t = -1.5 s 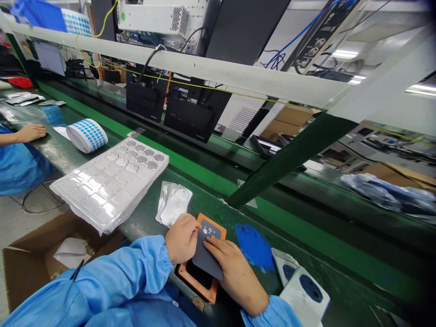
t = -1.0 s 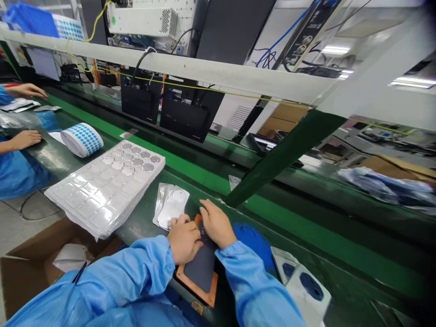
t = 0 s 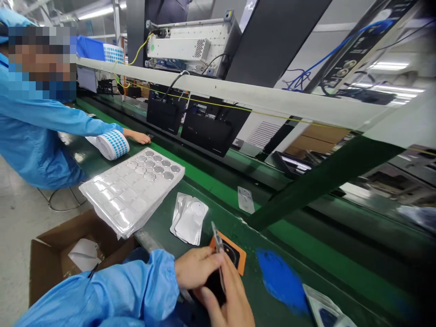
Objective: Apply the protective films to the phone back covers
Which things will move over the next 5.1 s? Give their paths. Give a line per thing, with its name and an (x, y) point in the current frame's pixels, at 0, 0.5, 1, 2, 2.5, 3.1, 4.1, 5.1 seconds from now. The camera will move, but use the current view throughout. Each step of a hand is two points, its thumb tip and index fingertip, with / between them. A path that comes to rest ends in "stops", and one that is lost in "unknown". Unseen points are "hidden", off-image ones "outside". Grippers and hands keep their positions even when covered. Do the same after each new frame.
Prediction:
silver and grey phone back cover: (220, 256) (192, 219) stops
silver and grey phone back cover: outside outside outside outside outside outside (220, 294) (223, 304)
round white camera lens disc: hidden hidden hidden (223, 251) (231, 254) (232, 257) (227, 254) (227, 254)
round blue film: outside outside outside outside outside outside (233, 270) (273, 270)
left hand: (220, 256)/(225, 258) (148, 180)/(149, 177) unknown
right hand: (211, 279)/(219, 252) (176, 237)/(185, 221) (185, 229)/(189, 221) (227, 263)/(221, 255) (339, 325)/outside outside (233, 281)/(227, 278) (291, 275)/(288, 277)

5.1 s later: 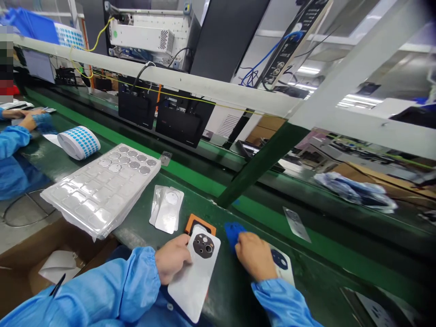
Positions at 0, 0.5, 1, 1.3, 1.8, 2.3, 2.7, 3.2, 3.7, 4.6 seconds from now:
silver and grey phone back cover: (195, 272) (221, 264) (203, 246) (202, 248) (201, 248) (199, 250) (197, 252) (197, 262) (198, 252) (173, 207)
left hand: (191, 261)/(197, 247) (219, 267)/(223, 251) (181, 245)/(188, 237) (181, 242)/(187, 236) (181, 238)/(188, 232) (197, 234)/(200, 227) (197, 236)/(199, 230) (195, 252)/(192, 250) (192, 270)/(194, 254) (123, 170)/(123, 165)
right hand: (248, 238)/(246, 240) (212, 279)/(213, 253) (215, 258)/(200, 238) (213, 260)/(199, 241) (212, 262)/(197, 243) (213, 261)/(194, 242) (204, 211)/(199, 203) (186, 207)/(190, 200) (203, 223)/(209, 220) (162, 218)/(167, 208)

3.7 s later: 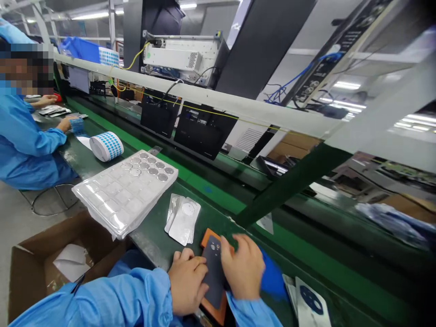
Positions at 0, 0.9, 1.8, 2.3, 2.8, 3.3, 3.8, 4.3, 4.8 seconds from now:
silver and grey phone back cover: (214, 271) (189, 217) (190, 218) (190, 220) (191, 219) (191, 219) (191, 219) (191, 219) hidden
silver and grey phone back cover: (313, 309) (313, 309) (313, 309) (313, 309) (313, 309) (313, 309) (315, 326) (334, 325) (216, 276)
round white camera lens disc: hidden hidden hidden (168, 190) (228, 257) (216, 249) stops
round blue film: (311, 300) (311, 300) (311, 300) (311, 300) (311, 300) (311, 300) (306, 297) (328, 300) (216, 252)
left hand: (207, 288)/(210, 271) (145, 175)/(144, 170) (142, 172)/(140, 168) (159, 187)/(159, 178) (199, 257)/(205, 253) (202, 257)/(210, 257) (211, 264)/(218, 259) (211, 255)/(215, 255) (214, 271)/(217, 259)
right hand: (222, 239)/(227, 238) (178, 227)/(182, 218) (183, 223)/(186, 222) (185, 229)/(191, 214) (227, 264)/(227, 254) (217, 260)/(211, 248) (320, 315)/outside (340, 316)/outside (220, 273)/(225, 261)

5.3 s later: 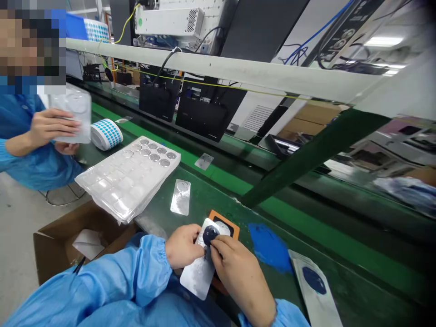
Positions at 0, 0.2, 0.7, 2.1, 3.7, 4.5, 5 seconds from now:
silver and grey phone back cover: (204, 260) (206, 260) (209, 260) (212, 259) (252, 269) (225, 240) (224, 239)
round blue film: (211, 236) (213, 238) (215, 241) (215, 244) hidden hidden hidden
left hand: (201, 251)/(210, 240) (203, 252)/(211, 242) (206, 254)/(213, 246) (207, 255)/(214, 248) (244, 270)/(250, 254) (199, 234)/(205, 226) (203, 229)/(210, 223)
right hand: (215, 244)/(209, 245) (215, 245)/(211, 245) (216, 251)/(212, 250) (220, 253)/(212, 251) (232, 282)/(239, 257) (234, 254)/(221, 236) (235, 257)/(219, 238)

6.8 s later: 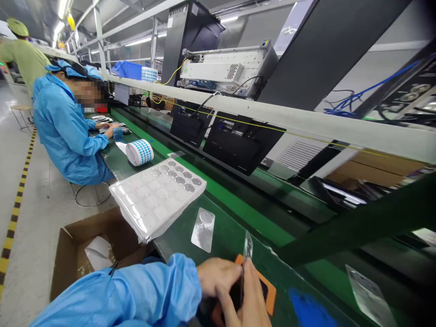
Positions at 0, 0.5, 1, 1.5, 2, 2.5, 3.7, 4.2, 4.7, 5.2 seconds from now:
silver and grey phone back cover: (246, 265) (204, 227) (203, 227) (202, 226) (207, 227) (203, 229) stops
silver and grey phone back cover: outside outside outside outside outside outside outside outside (257, 326) (244, 323)
round white camera lens disc: hidden hidden hidden hidden (180, 174) (254, 276) (250, 284) stops
round blue film: outside outside outside outside outside outside outside outside (268, 297) (261, 304)
left hand: (246, 280)/(246, 294) (164, 169)/(161, 166) (159, 175)/(154, 169) (158, 168)/(156, 164) (186, 181)/(182, 178) (220, 274)/(223, 269) (248, 290)/(261, 292) (241, 284)/(246, 288) (261, 323)/(265, 305) (244, 314)/(254, 306)
right hand: (225, 281)/(243, 257) (197, 237)/(203, 237) (202, 231)/(206, 230) (202, 231)/(205, 231) (201, 231)/(207, 220) (254, 279)/(251, 273) (269, 323)/(267, 300) outside (271, 326)/(277, 315) (261, 316)/(254, 312)

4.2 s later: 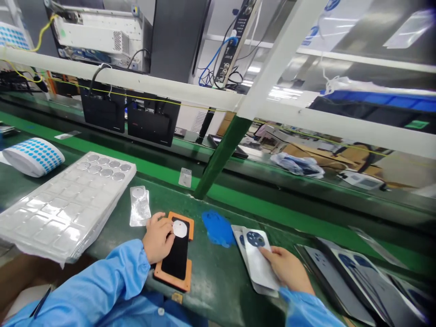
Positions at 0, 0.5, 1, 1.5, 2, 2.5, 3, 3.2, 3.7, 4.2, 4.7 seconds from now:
silver and grey phone back cover: (260, 259) (177, 257) (170, 263) (170, 264) (173, 264) (172, 260) (193, 247) (183, 234) (176, 245) stops
round blue film: (255, 239) (183, 232) (180, 240) (179, 241) (185, 241) (217, 230) hidden hidden hidden hidden hidden
left hand: (171, 235)/(174, 235) (180, 253)/(182, 238) (171, 256)/(176, 244) (171, 257)/(177, 243) (171, 258)/(177, 244) (169, 250)/(175, 235) (185, 256)/(187, 246) (160, 240)/(163, 234) (158, 236)/(162, 233) (164, 224)/(169, 222) (174, 227)/(178, 223)
right hand: (263, 245)/(266, 253) (184, 250)/(188, 240) (179, 249)/(177, 249) (180, 252)/(177, 247) (200, 239)/(198, 244) (215, 242)/(210, 231) (200, 253)/(193, 239) (197, 249)/(185, 241) (189, 261)/(176, 253) (190, 259)/(176, 247) (185, 255)/(175, 243)

